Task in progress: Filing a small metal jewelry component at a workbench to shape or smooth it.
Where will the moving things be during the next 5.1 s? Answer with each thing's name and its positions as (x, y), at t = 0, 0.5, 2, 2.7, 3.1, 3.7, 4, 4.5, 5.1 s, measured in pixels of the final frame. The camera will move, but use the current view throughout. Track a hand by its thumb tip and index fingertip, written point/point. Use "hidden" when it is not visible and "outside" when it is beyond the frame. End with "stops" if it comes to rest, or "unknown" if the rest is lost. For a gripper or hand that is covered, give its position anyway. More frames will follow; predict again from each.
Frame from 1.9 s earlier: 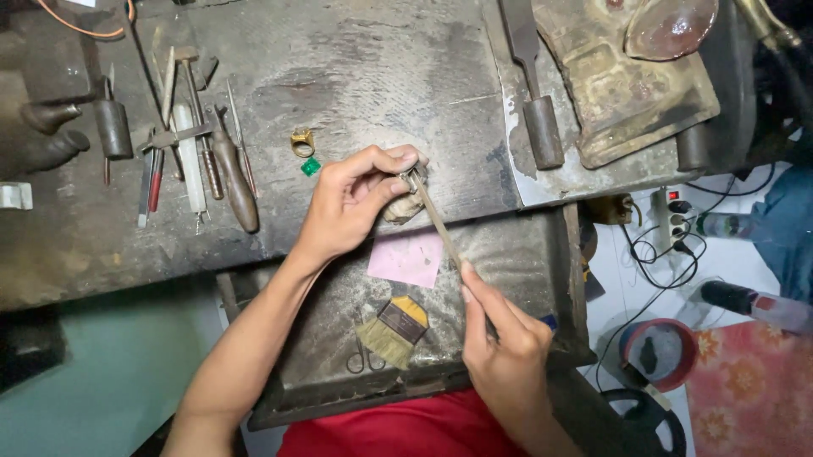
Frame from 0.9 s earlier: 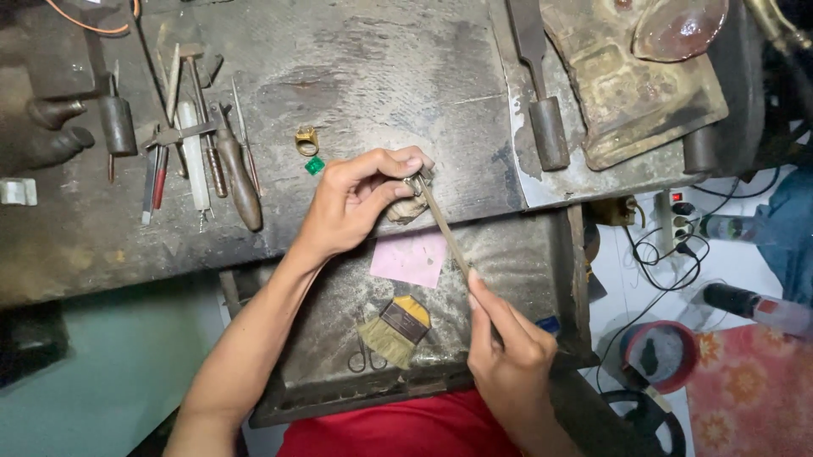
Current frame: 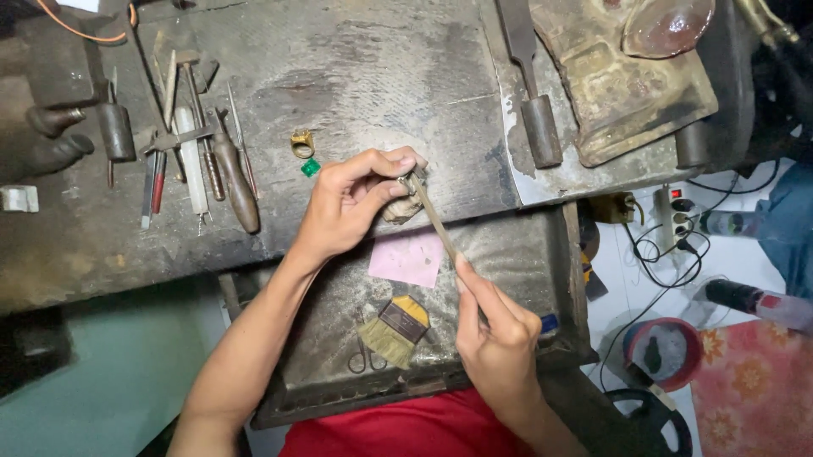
slim metal hand file: (442, 232) (448, 248) (450, 256) (451, 245) (458, 249) (449, 249) (446, 250) (439, 228) (444, 232)
left hand: (405, 187)/(405, 179) (405, 187)/(408, 175) (406, 190)/(402, 180) (407, 189)/(404, 174) (405, 191)/(410, 155) (413, 196)/(419, 164) stops
right hand: (464, 286)/(461, 260) (466, 302)/(469, 272) (470, 318)/(469, 287) (469, 301)/(468, 273) (479, 305)/(481, 275) (467, 299)/(467, 275) (462, 299)/(465, 274) (461, 272)/(458, 250) (466, 280)/(465, 257)

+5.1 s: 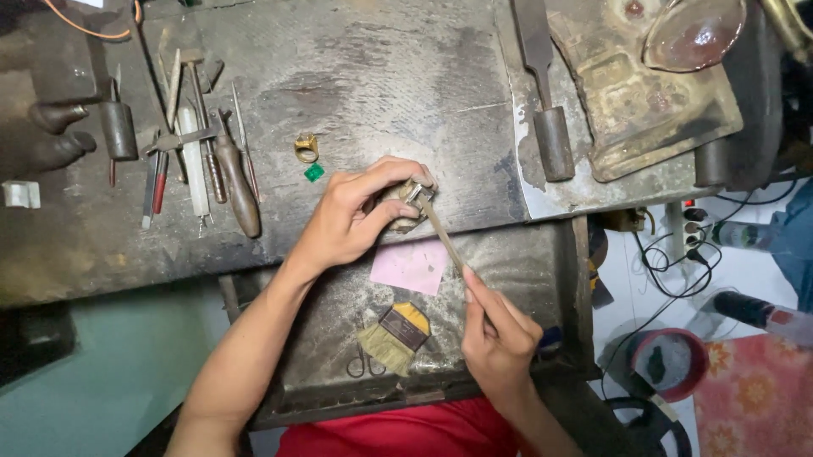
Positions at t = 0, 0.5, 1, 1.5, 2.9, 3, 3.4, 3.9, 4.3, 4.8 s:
slim metal hand file: (448, 244) (452, 255) (450, 247) (456, 253) (460, 258) (455, 247) (458, 256) (460, 251) (468, 268) (451, 249)
right hand: (469, 293)/(469, 271) (467, 306)/(470, 282) (471, 298)/(470, 273) (476, 301)/(475, 277) (481, 303)/(480, 281) (478, 292)/(476, 270) (485, 304)/(478, 281) (478, 299)/(477, 279) (487, 316)/(488, 292) (469, 296)/(471, 274)

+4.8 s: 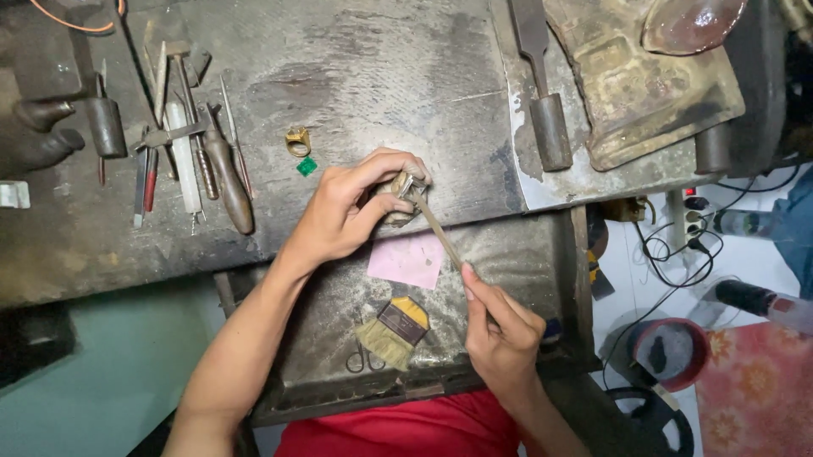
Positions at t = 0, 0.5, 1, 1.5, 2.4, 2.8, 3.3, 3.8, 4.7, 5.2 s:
right hand: (466, 289)/(468, 267) (469, 285)/(466, 265) (475, 296)/(473, 275) (473, 293)/(471, 271) (465, 285)/(466, 264) (472, 300)/(474, 278) (476, 270)/(463, 257) (491, 279)/(484, 258) (476, 272)/(473, 248) (485, 292)/(487, 267)

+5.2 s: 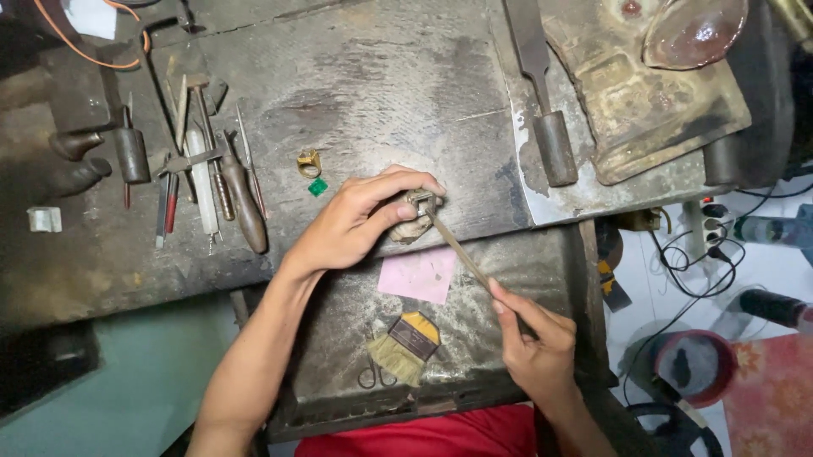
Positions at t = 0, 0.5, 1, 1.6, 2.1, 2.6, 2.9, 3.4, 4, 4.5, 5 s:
slim metal hand file: (469, 260) (457, 246) (467, 258) (471, 262) (460, 250) (467, 261) (465, 270) (450, 249) (453, 269) (443, 246) (481, 255)
small silver ring setting: (423, 202) (423, 202) (424, 202) (423, 203) (422, 203) (422, 203) (422, 204) (420, 204) (419, 204) (421, 202) (408, 189)
left hand: (413, 208)/(440, 191) (417, 207)/(441, 191) (416, 208)/(442, 189) (416, 210)/(441, 190) (416, 210)/(439, 190) (416, 210)/(439, 190) (417, 210)/(436, 189) (417, 212)/(434, 189) (416, 214)/(429, 188) (418, 211)/(430, 189) (408, 202)/(413, 173)
right hand: (494, 307)/(496, 282) (484, 291)/(482, 267) (491, 304)/(489, 278) (497, 309)/(497, 282) (487, 297)/(483, 271) (494, 312)/(492, 285) (484, 322)/(485, 294) (468, 294)/(470, 270) (465, 319)/(470, 296) (454, 297)/(459, 269) (484, 320)/(498, 287)

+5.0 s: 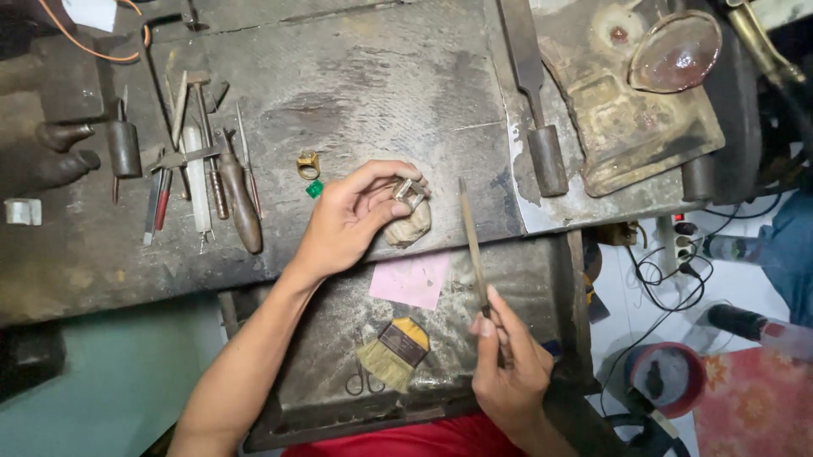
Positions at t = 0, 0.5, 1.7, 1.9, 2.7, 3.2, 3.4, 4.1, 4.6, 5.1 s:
slim metal hand file: (476, 260) (455, 268) (448, 254) (447, 250) (440, 241) (439, 240) (443, 245) (420, 201) (430, 216) (438, 223)
right hand: (478, 324)/(493, 292) (474, 321)/(475, 293) (468, 308)/(468, 275) (467, 303)/(469, 273) (457, 295)/(459, 262) (461, 297)/(456, 270) (463, 300)/(457, 273) (444, 252)/(435, 226) (456, 266)/(454, 239) (463, 269)/(458, 245)

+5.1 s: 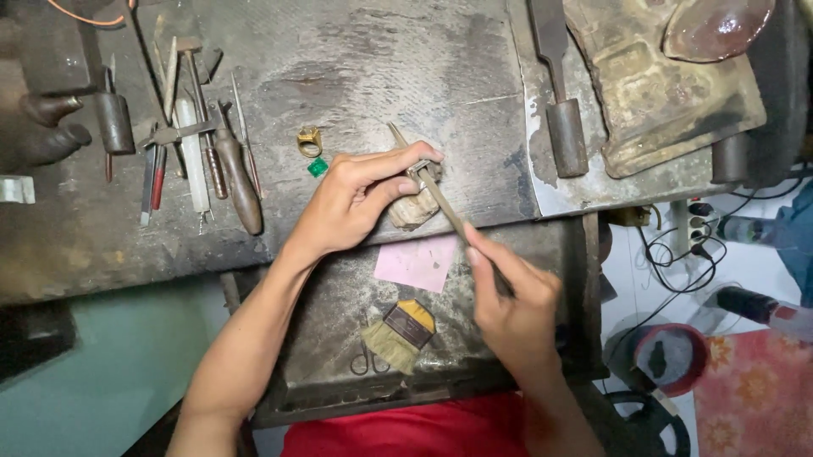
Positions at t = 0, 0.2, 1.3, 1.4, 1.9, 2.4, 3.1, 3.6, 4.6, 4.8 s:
slim metal hand file: (446, 204) (471, 235) (435, 187) (446, 200) (485, 236) (480, 229) (482, 244) (470, 237) (447, 219) (452, 226)
right hand: (472, 253)/(467, 228) (498, 281)/(493, 261) (467, 229)/(454, 214) (478, 243)/(466, 227) (520, 277)/(515, 255) (516, 268)/(508, 250) (517, 288)/(509, 270) (498, 281)/(490, 263) (471, 272)/(467, 246) (472, 277)/(471, 251)

